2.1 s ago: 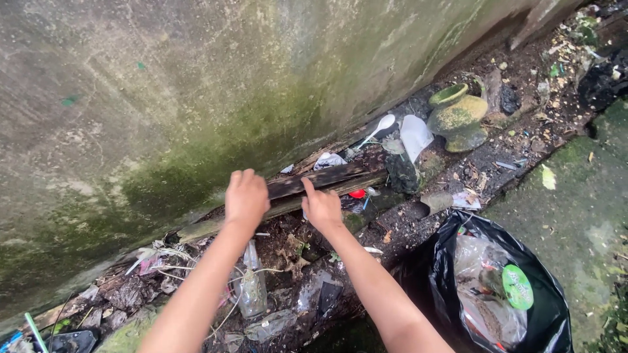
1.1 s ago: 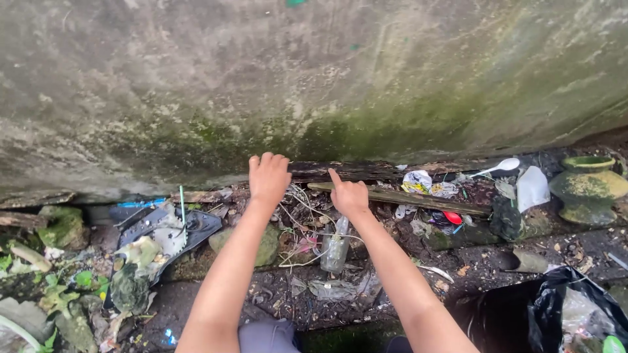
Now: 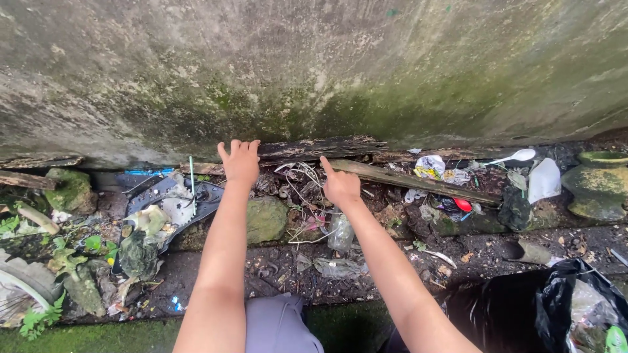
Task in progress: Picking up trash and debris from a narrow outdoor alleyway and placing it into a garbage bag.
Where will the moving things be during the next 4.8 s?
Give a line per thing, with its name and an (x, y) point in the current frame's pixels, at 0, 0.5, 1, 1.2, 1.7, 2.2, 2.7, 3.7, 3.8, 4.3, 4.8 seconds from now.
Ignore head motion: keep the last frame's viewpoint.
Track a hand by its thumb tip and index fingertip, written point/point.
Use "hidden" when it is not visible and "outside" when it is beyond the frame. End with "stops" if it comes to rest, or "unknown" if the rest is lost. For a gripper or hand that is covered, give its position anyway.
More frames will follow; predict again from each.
long light-brown wooden plank: (412, 182) (412, 182) (415, 177) (408, 176) (405, 175) (413, 156) (405, 157) stops
white and yellow crumpled wrapper: (430, 168) (430, 168) (430, 168) (430, 168) (430, 168) (428, 173) (424, 176) (465, 178) (460, 175) (457, 179) (472, 177)
red plastic spoon: (462, 205) (462, 205) (462, 205) (462, 205) (462, 205) (462, 205) (462, 205) (462, 205) (462, 205) (466, 202) (478, 206)
left hand: (258, 158)/(256, 143) (322, 159)/(319, 156) (407, 182)/(403, 178) (410, 181)/(410, 180) (412, 176)/(413, 179) (424, 149)/(422, 154) (416, 155)/(415, 157) (418, 154)/(419, 158) stops
right hand: (329, 182)/(323, 161) (335, 180)/(334, 161) (434, 179)/(435, 183) (445, 190)/(438, 191) (431, 184)/(427, 191) (437, 186)/(438, 184) (424, 187)/(424, 187) (454, 179)/(453, 178) (447, 179)/(446, 179) (442, 179)/(442, 181) (456, 182)/(456, 184)

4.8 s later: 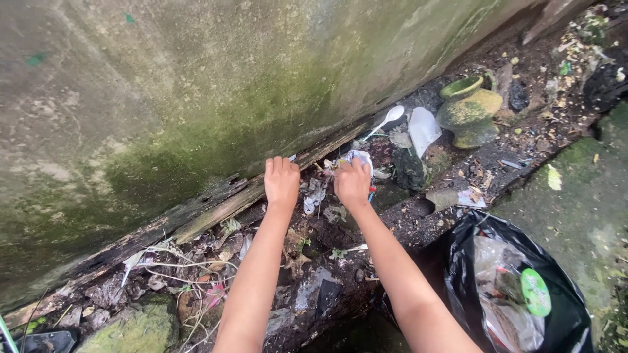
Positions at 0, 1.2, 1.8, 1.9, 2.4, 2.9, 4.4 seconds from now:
white and yellow crumpled wrapper: (356, 160) (489, 209) (514, 289) (525, 293) (530, 304) (537, 322) (537, 322)
red plastic spoon: (371, 190) (445, 221) (479, 309) (488, 308) (514, 333) outside outside
left hand: (288, 168)/(289, 171) (408, 208)/(416, 202) (464, 278)/(446, 266) (461, 282)/(442, 272) (471, 274)/(452, 274) (339, 223)/(332, 218) (331, 191)/(328, 188)
right hand: (339, 176)/(340, 179) (422, 224)/(425, 224) (466, 314)/(470, 305) (478, 315)/(479, 302) (496, 291)/(494, 281) (347, 179)/(347, 180) (358, 183)/(360, 185)

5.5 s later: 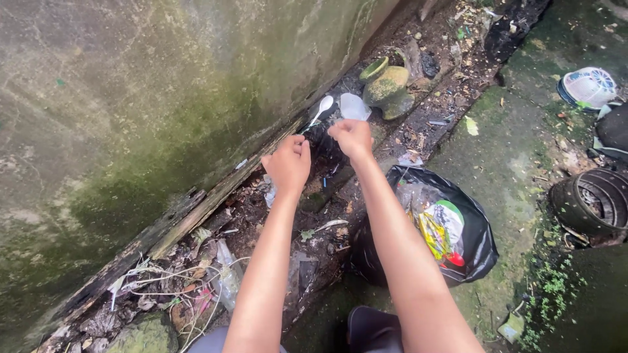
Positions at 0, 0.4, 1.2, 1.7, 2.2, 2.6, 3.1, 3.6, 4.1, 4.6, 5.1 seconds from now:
small dirty black plastic bag: (325, 149) (340, 172) (467, 152) (484, 200) (470, 207) (482, 209) (491, 223) stops
black garbage bag: (430, 227) (430, 227) (430, 227) (430, 227) (430, 227) (430, 227) (424, 235) (461, 229) (453, 226) (453, 234) (443, 239)
left hand: (307, 145)/(305, 143) (329, 151)/(328, 152) (422, 156)/(425, 147) (413, 195)/(408, 189) (384, 205)/(384, 207) (391, 217)/(393, 219) (390, 211)/(387, 212) (414, 172)/(411, 168) (418, 168)/(410, 170) (412, 205)/(400, 210) (387, 191)/(379, 201)
right hand: (328, 126)/(331, 127) (341, 155)/(344, 151) (463, 147)/(467, 139) (467, 211)/(470, 209) (413, 241)/(416, 245) (411, 245)/(422, 247) (474, 244)/(470, 257) (550, 237)/(544, 242) (542, 221)/(538, 228) (532, 236)/(520, 248) (568, 247)/(562, 257)

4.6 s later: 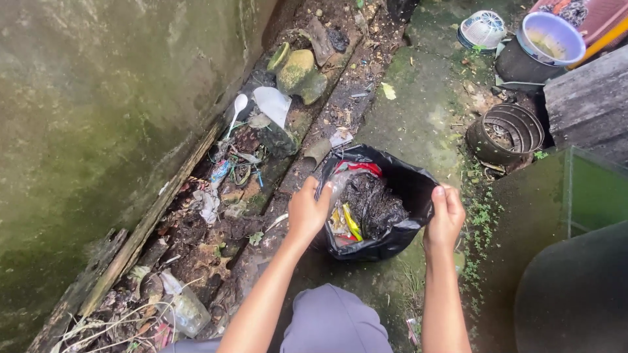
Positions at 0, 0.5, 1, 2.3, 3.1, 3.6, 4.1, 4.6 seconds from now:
black garbage bag: (375, 204) (367, 212) (363, 210) (354, 222) (348, 231) (350, 221) (345, 219) (352, 216)
left hand: (332, 188)/(325, 194) (302, 182)/(299, 193) (300, 181)/(304, 178) (320, 183)/(330, 198) (370, 224)/(370, 221) (366, 207)/(367, 206) (373, 206)/(374, 206) (369, 201)/(369, 208)
right hand: (437, 188)/(430, 202) (472, 187)/(468, 198) (422, 174)/(425, 187) (383, 196)/(383, 203) (365, 214)/(365, 202) (366, 203)/(369, 191) (352, 202)/(349, 191) (371, 190)/(367, 190)

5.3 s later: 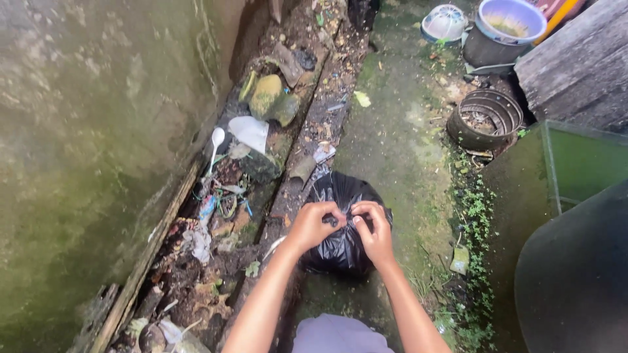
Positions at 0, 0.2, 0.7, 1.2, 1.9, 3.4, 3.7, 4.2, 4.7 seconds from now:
left hand: (348, 226)/(346, 222) (339, 231)/(337, 235) (345, 216)/(343, 227) (335, 213)/(339, 222) (340, 222)/(335, 225) (359, 216)/(354, 208) (358, 213)/(357, 209) (356, 211)/(347, 205) (355, 204)/(349, 204)
right hand: (355, 216)/(353, 215) (350, 212)/(343, 217) (349, 215)/(340, 198) (343, 213)/(341, 208) (363, 190)/(365, 189) (357, 215)/(355, 213) (367, 208)/(358, 193) (367, 194)/(362, 197) (359, 200)/(355, 199)

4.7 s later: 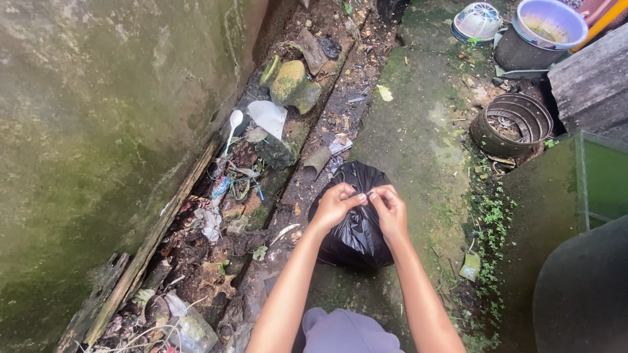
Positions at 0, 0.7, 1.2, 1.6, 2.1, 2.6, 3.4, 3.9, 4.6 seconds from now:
left hand: (367, 198)/(361, 197) (357, 193)/(357, 197) (358, 192)/(355, 197) (357, 214)/(355, 214) (346, 227)/(344, 211) (318, 224)/(315, 207) unknown
right hand: (371, 194)/(368, 193) (368, 197)/(360, 190) (366, 196)/(362, 191) (368, 201)/(369, 200) (353, 227)/(354, 217) (333, 219)/(335, 222) unknown

